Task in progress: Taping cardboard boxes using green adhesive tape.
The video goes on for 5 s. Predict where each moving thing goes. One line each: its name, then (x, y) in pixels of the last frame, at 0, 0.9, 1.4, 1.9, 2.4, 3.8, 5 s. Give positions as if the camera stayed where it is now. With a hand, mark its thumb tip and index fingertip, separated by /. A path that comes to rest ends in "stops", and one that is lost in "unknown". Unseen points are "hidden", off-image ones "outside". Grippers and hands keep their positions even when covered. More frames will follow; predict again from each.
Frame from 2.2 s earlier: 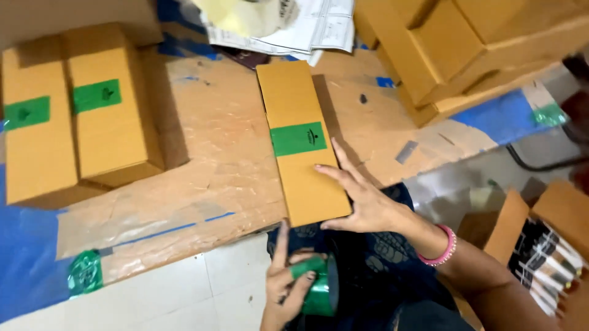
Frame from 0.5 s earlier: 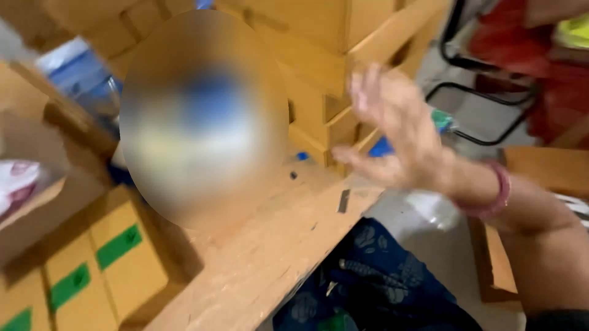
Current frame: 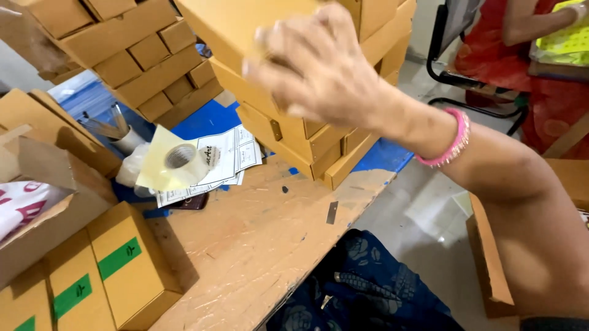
long brown cardboard box: (250, 37) (223, 301) (201, 226) (252, 295) (252, 285) (245, 285) (251, 267)
green adhesive tape roll: hidden outside outside outside outside outside (267, 285)
right hand: (282, 92)/(253, 60) (233, 277)/(191, 301) (267, 280)/(249, 234) (281, 316)/(287, 309) (324, 315)/(312, 304) outside (269, 306)/(262, 293)

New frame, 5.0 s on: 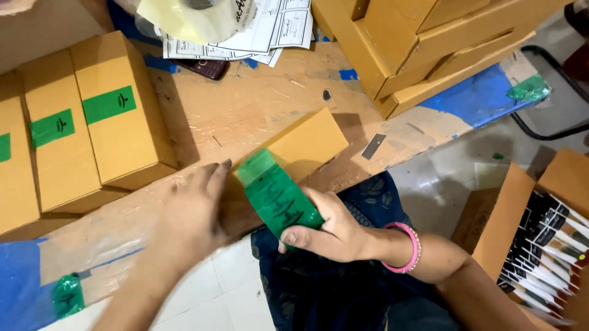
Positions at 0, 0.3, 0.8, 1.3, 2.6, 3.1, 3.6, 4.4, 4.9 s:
long brown cardboard box: (262, 175) (257, 173) (263, 190) (274, 179) (262, 165) (262, 168) (262, 169) (262, 171) (250, 166)
green adhesive tape roll: (287, 210) (296, 228) (292, 212) (314, 234) (303, 231) (306, 234) (307, 236) (219, 293) (238, 300)
left hand: (250, 219)/(229, 163) (241, 214)/(207, 151) (240, 202)/(228, 159) (268, 229)/(233, 156) (283, 207)/(288, 197) (287, 206)/(296, 206) (288, 202)/(297, 212) (168, 284)/(183, 270) (206, 291)/(223, 285)
right hand: (287, 236)/(278, 215) (292, 242)/(288, 229) (292, 237)/(289, 214) (314, 240)/(309, 237) (364, 153)/(375, 148) (282, 194)/(265, 188) (316, 176)/(292, 169) (360, 136)/(353, 117) (311, 180)/(319, 115)

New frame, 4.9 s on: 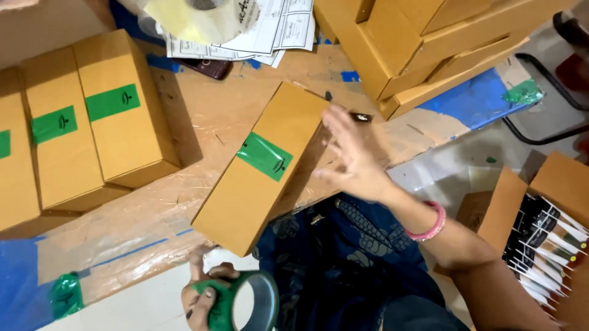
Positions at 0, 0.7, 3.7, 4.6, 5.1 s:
long brown cardboard box: (262, 165) (248, 161) (187, 81) stops
long brown cardboard box: hidden hidden (313, 158) (262, 176) (262, 176)
green adhesive tape roll: (244, 303) (269, 281) hidden (304, 247) (303, 260)
left hand: (211, 292)/(228, 287) (243, 265)/(256, 253) unknown
right hand: (319, 181)/(327, 118) (282, 255)/(265, 193) (453, 85)/(458, 20) (305, 287)/(309, 267) (304, 292)/(301, 277)

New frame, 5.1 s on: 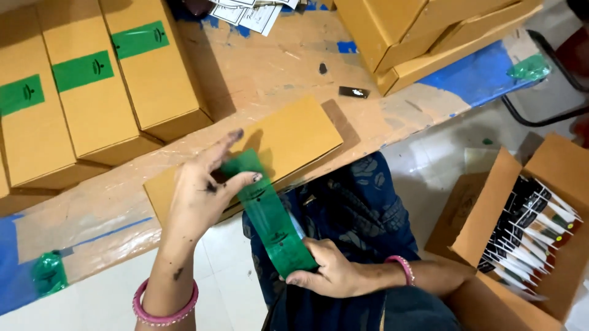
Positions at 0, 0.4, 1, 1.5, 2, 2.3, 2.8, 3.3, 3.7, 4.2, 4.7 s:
long brown cardboard box: (247, 161) (247, 161) (250, 163) (252, 173) (257, 165) (253, 171) (262, 155) (278, 158) (267, 153) (259, 137) (255, 135)
green adhesive tape roll: (291, 250) (290, 248) (296, 243) (316, 210) (314, 209) (308, 207) (300, 195) (324, 214) (309, 202) (309, 202) (291, 208)
left hand: (254, 178)/(244, 155) (259, 178)/(224, 120) (253, 225)/(252, 164) (227, 213)/(233, 154) (236, 217)/(202, 154) (226, 216)/(201, 173) (245, 208)/(216, 154) (269, 217)/(226, 136) (261, 211)/(279, 163) (243, 195)/(243, 180) (266, 176)/(282, 168)
right hand: (291, 281)/(289, 265) (292, 279)/(293, 263) (291, 275)/(296, 259) (293, 259)/(292, 233) (297, 239)/(295, 230) (291, 240)/(293, 225) (285, 225)/(281, 213) (318, 231)/(318, 227) (345, 175)/(345, 171) (360, 103)/(350, 83) (321, 139)/(306, 130)

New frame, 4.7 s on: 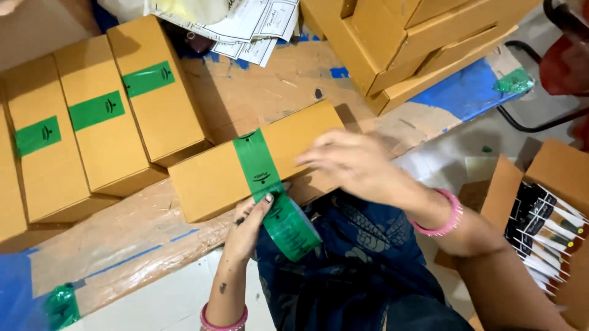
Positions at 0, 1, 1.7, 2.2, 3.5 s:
long brown cardboard box: (258, 161) (269, 164) (274, 171) (312, 169) (351, 211)
green adhesive tape roll: (293, 230) (270, 296) (217, 301) (246, 298) (277, 329)
small metal cutter blade: hidden (258, 144) (372, 113) stops
left hand: (269, 199)/(284, 190) (260, 235)/(281, 233) (155, 283)/(175, 265) (228, 273)/(252, 260) (293, 313)/(311, 316)
right hand: (319, 163)/(304, 156) (270, 149)/(261, 137) (363, 153)/(362, 129) (348, 219)/(342, 209) (428, 272)/(387, 248)

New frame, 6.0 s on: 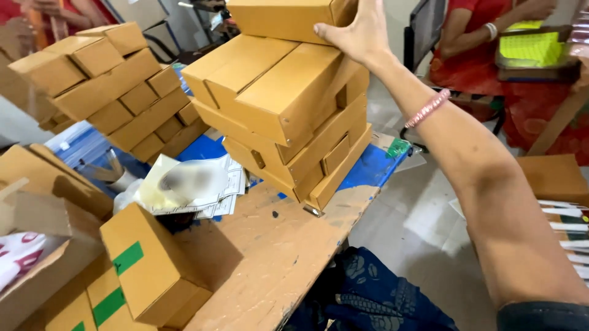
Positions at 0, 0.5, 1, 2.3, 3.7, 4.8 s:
long brown cardboard box: (290, 17) (182, 125) (197, 293) (230, 303) stops
right hand: (318, 31)/outside (309, 133)/(339, 102) (331, 265)/(326, 280) outside outside outside

